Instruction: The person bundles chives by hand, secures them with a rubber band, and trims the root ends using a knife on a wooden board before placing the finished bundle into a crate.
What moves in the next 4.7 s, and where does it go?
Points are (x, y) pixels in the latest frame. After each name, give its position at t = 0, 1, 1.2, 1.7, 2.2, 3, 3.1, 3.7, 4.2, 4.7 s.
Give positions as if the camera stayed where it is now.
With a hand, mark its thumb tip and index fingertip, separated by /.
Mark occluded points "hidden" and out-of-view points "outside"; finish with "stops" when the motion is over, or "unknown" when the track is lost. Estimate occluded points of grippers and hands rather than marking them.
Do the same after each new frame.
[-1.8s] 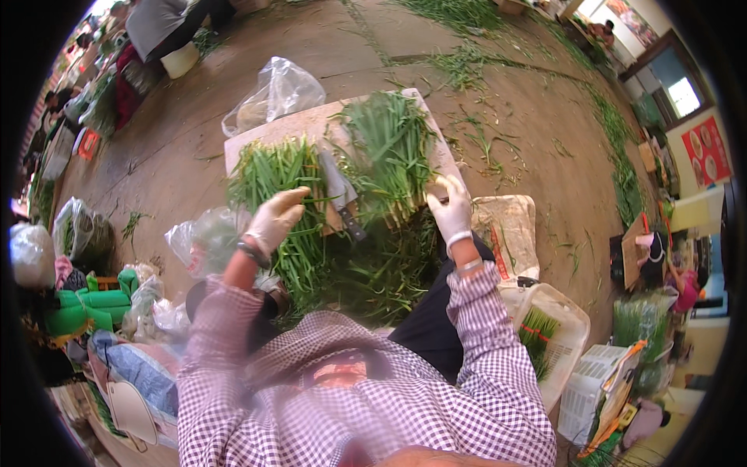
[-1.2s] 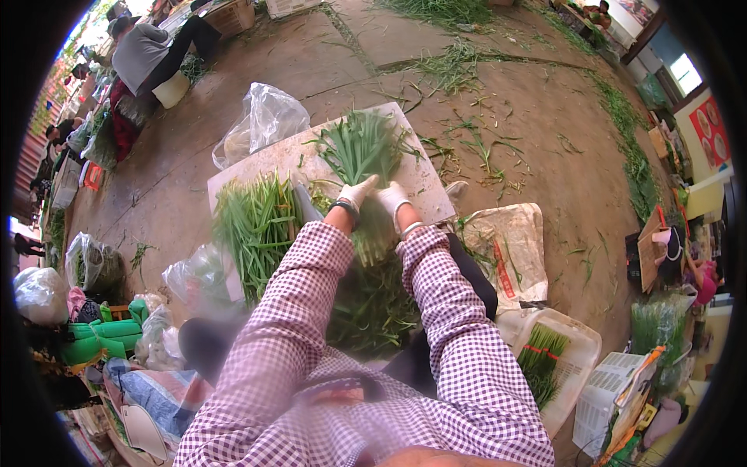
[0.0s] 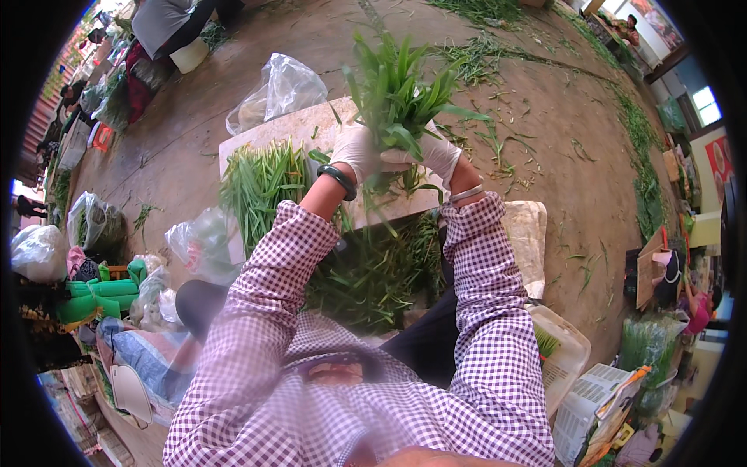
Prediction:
bunch of green chives: (394, 114) (416, 139) (448, 147) (463, 191) (470, 212) (462, 238) (456, 235) (490, 254) (481, 244) (483, 226)
left hand: (404, 154)/(394, 123) (354, 198)/(353, 186) (362, 184)/(373, 180) (362, 220)/(383, 203) (389, 245)/(401, 229) (388, 234)/(402, 234) (395, 232)/(403, 231) (368, 261)/(371, 257) (386, 259)/(394, 252) (376, 261)/(407, 252)
right hand: (387, 154)/(385, 137) (424, 107)/(423, 103) (480, 100)/(476, 96) (531, 145)/(523, 140) (533, 158)/(525, 154) (536, 190)/(529, 182) (523, 192)/(516, 185) (580, 211)/(576, 206) (602, 212)/(600, 198) (572, 196)/(563, 188)

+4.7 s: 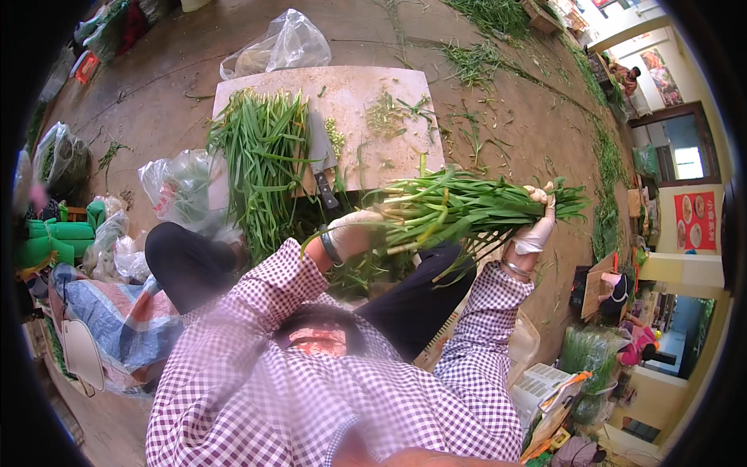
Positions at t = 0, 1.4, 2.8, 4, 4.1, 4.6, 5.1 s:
bunch of green chives: (473, 205) (485, 208) (487, 231) (464, 210) (465, 210) (462, 208) (485, 215)
left hand: (377, 220)/(403, 217) (393, 206)/(400, 204) (400, 224)/(402, 229) (376, 200)/(408, 216) (379, 205)/(408, 214) (398, 213)/(404, 206) (357, 211)/(358, 218)
right hand: (553, 195)/(547, 187) (555, 188)/(551, 179) (569, 210)/(567, 199) (535, 206)/(531, 201) (535, 207)/(532, 202) (528, 198)/(525, 194) (554, 203)/(550, 198)

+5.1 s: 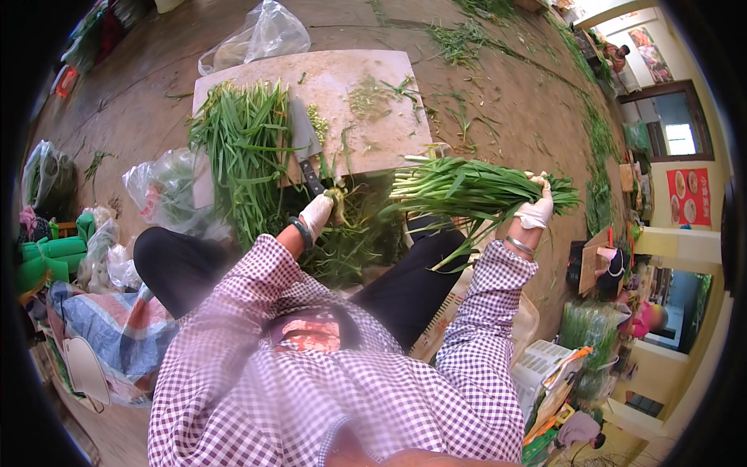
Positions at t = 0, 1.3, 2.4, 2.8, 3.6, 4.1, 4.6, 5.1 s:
bunch of green chives: (476, 190) (449, 183) (461, 196) (466, 196) (473, 196) (465, 211) (471, 225) (471, 221)
left hand: (343, 195)/(345, 202) (390, 215)/(393, 210) (380, 225)/(392, 211) (356, 233)/(355, 219) (363, 211)/(369, 202) (379, 188)/(383, 178) (356, 179)/(358, 194) (383, 211)/(406, 207)
right hand: (546, 175)/(541, 170) (520, 164)/(515, 157) (541, 169)/(534, 158) (546, 171)/(540, 161) (540, 178)/(539, 167) (538, 195)/(536, 192) (562, 215)/(561, 215) (577, 209)/(577, 213)

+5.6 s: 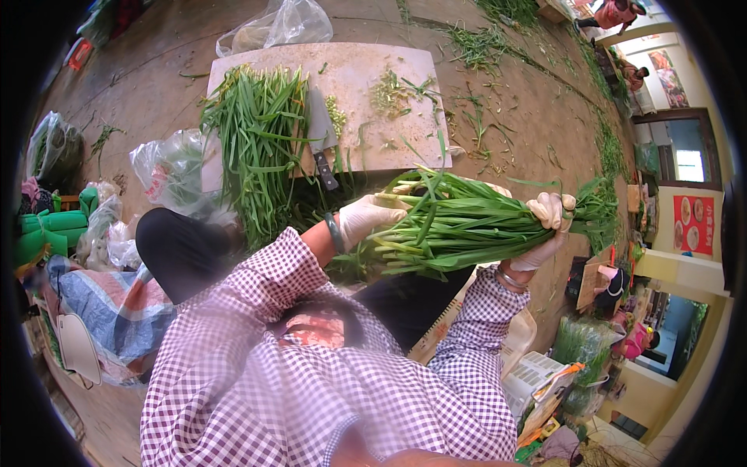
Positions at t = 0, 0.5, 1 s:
left hand: (404, 212)/(416, 198) (400, 210)/(407, 203) (388, 217)/(401, 208)

